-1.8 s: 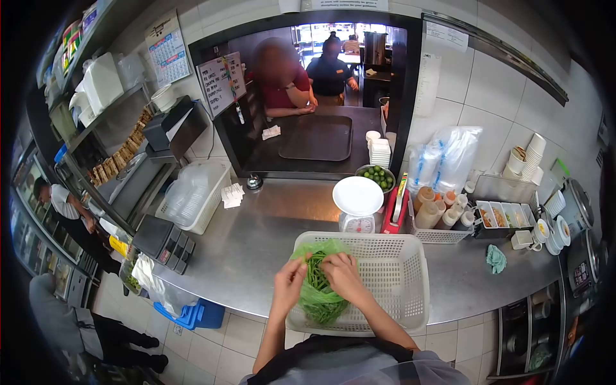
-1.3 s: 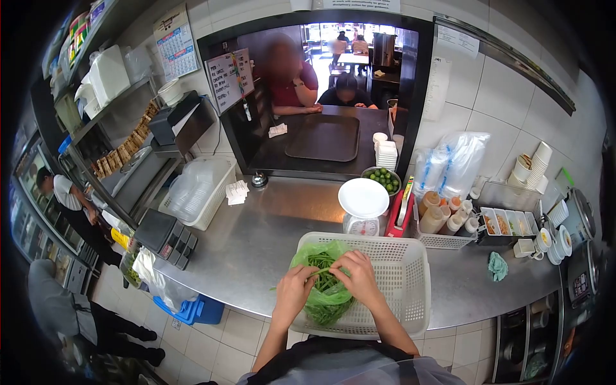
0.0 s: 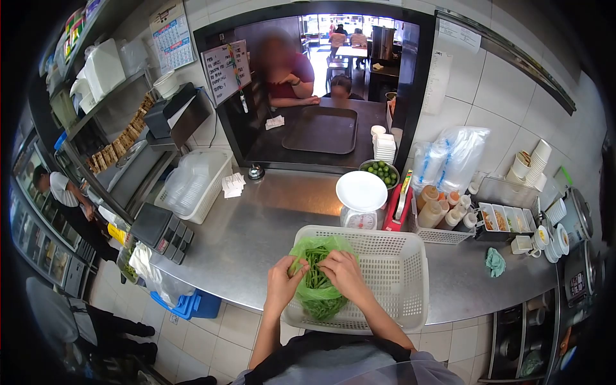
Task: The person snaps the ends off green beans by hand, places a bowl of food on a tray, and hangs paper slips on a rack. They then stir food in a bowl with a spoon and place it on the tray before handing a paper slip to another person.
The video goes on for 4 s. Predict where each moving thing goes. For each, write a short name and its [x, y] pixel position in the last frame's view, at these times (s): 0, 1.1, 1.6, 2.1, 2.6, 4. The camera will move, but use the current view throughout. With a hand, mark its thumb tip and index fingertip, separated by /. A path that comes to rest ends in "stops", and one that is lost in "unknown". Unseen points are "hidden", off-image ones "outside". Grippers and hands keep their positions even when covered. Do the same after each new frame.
bunch of green beans: [294, 267] [275, 258] [279, 258] [297, 267] [291, 253] [287, 270]
left hand: [307, 268]/[301, 262] [287, 255]/[287, 254] [279, 250]/[283, 245] [313, 265]/[311, 263] [295, 252]/[295, 246] [296, 274]/[294, 267]
right hand: [324, 268]/[323, 264] [325, 267]/[329, 265] [321, 273]/[322, 269] [323, 262]/[322, 257] [317, 285]/[315, 279] [324, 275]/[325, 270]

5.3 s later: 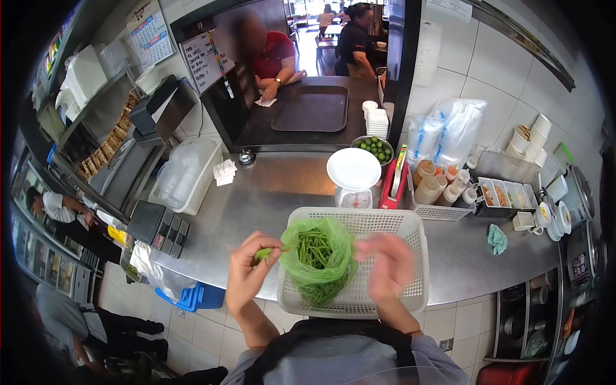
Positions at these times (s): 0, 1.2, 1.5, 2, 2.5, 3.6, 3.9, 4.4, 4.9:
bunch of green beans: [262, 254] [298, 250] [271, 248] [260, 260] [292, 261] [291, 266] [280, 264] [256, 243] [284, 275]
left hand: [276, 249]/[278, 245] [307, 247]/[313, 251] [279, 244]/[286, 252] [271, 254]/[276, 259] [302, 263]/[304, 263] [300, 265]/[305, 275] [283, 252]/[289, 269] [250, 231]/[257, 229] [293, 278]/[292, 270]
right hand: [374, 257]/[384, 228] [319, 257]/[318, 253] [331, 243]/[331, 235] [438, 250]/[437, 251] [316, 265]/[315, 259] [310, 256]/[308, 259] [300, 253]/[303, 251] [312, 240]/[314, 239] [316, 252]/[314, 249]

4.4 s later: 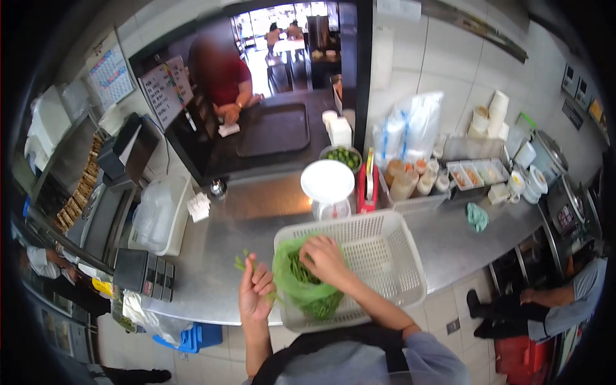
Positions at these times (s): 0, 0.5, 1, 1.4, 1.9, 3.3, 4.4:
bunch of green beans: [252, 272] [284, 298] [285, 275] [290, 274] [284, 276] [264, 265] [255, 273]
left hand: [244, 261]/[251, 258] [294, 298]/[291, 291] [296, 274]/[291, 264] [301, 274]/[296, 267] [295, 274]/[289, 259] [270, 255]/[271, 257] [244, 264]/[255, 265]

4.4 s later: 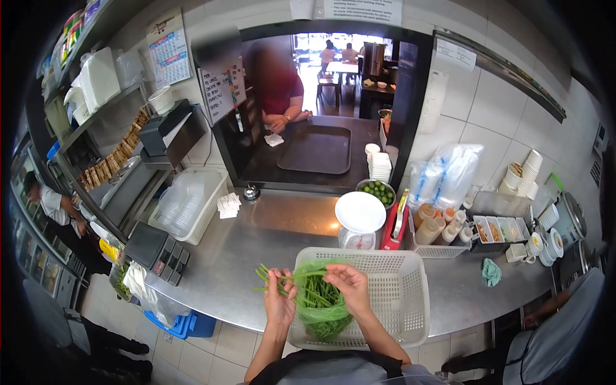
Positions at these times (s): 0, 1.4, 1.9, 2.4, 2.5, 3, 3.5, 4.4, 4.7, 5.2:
bunch of green beans: [276, 283] [291, 283] [299, 290] [314, 289] [312, 289] [297, 286] [271, 288] [272, 293] [275, 291] [301, 288]
left hand: [268, 272]/[278, 275] [297, 284]/[295, 279] [312, 292]/[312, 284] [315, 295]/[317, 284] [313, 292]/[314, 281] [302, 284]/[299, 278] [280, 280]/[279, 274] [262, 271]/[271, 272] [267, 271]/[273, 269] [315, 291]/[314, 281]
right hand: [329, 276]/[328, 271] [307, 289]/[309, 287] [320, 290]/[319, 284] [325, 278]/[323, 278] [322, 276]/[320, 276] [325, 287]/[321, 275] [325, 280]/[324, 277] [320, 292]/[320, 290] [319, 302]/[318, 296] [323, 285]/[322, 278]

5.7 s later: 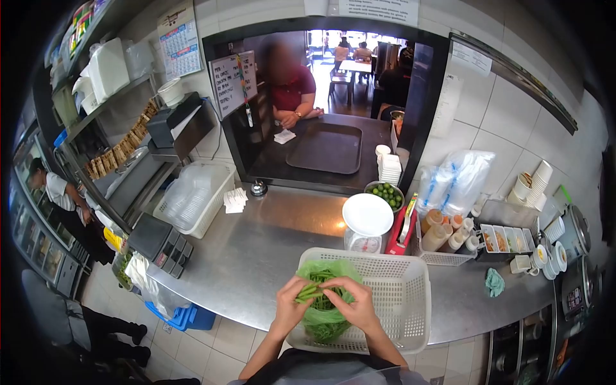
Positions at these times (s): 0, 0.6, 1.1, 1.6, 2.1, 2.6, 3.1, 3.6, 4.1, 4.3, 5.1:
bunch of green beans: [307, 293] [312, 303] [282, 288] [278, 295] [268, 288] [279, 287] [277, 289] [279, 289] [278, 291] [282, 290] [304, 290]
left hand: [315, 296]/[315, 285] [319, 303]/[313, 298] [297, 286]/[296, 283] [296, 288]/[294, 282] [260, 272]/[269, 276] [280, 268]/[283, 266] [284, 273]/[290, 263] [287, 276]/[295, 266] [286, 277]/[294, 273] [291, 277]/[299, 274] [310, 292]/[312, 280]
right hand: [328, 292]/[328, 283] [331, 288]/[333, 283] [321, 284]/[315, 279] [330, 283]/[330, 281] [322, 290]/[325, 291] [323, 295]/[325, 292] [338, 285]/[336, 267] [373, 277]/[423, 258] [329, 303]/[327, 297] [323, 306]/[322, 300] [334, 278]/[334, 275]

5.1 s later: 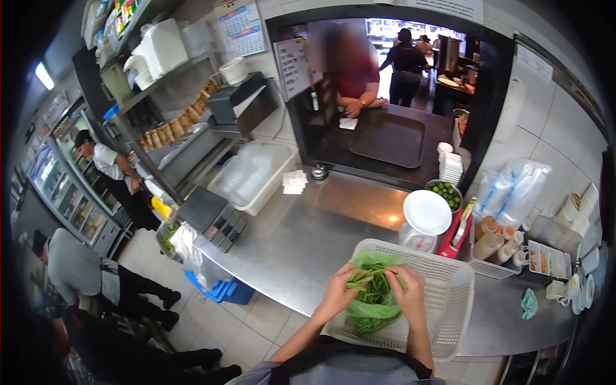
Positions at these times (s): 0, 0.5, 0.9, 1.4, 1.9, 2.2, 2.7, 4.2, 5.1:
bunch of green beans: [358, 280] [359, 285] [346, 274] [333, 271] [342, 283] [333, 280] [335, 274] [334, 256] [336, 270]
left hand: [363, 283]/[367, 271] [358, 288]/[365, 274] [353, 274]/[357, 263] [346, 265]/[352, 259] [356, 272]/[359, 268] [330, 259]/[336, 276] [344, 262]/[346, 256] [349, 250]/[352, 248] [341, 251]/[343, 249]
right hand: [390, 273]/[390, 270] [384, 274]/[386, 276] [379, 276]/[376, 268] [385, 275]/[385, 275] [375, 285]/[377, 283] [384, 279]/[386, 279] [366, 277]/[368, 275] [379, 279]/[378, 272] [368, 297]/[369, 290]

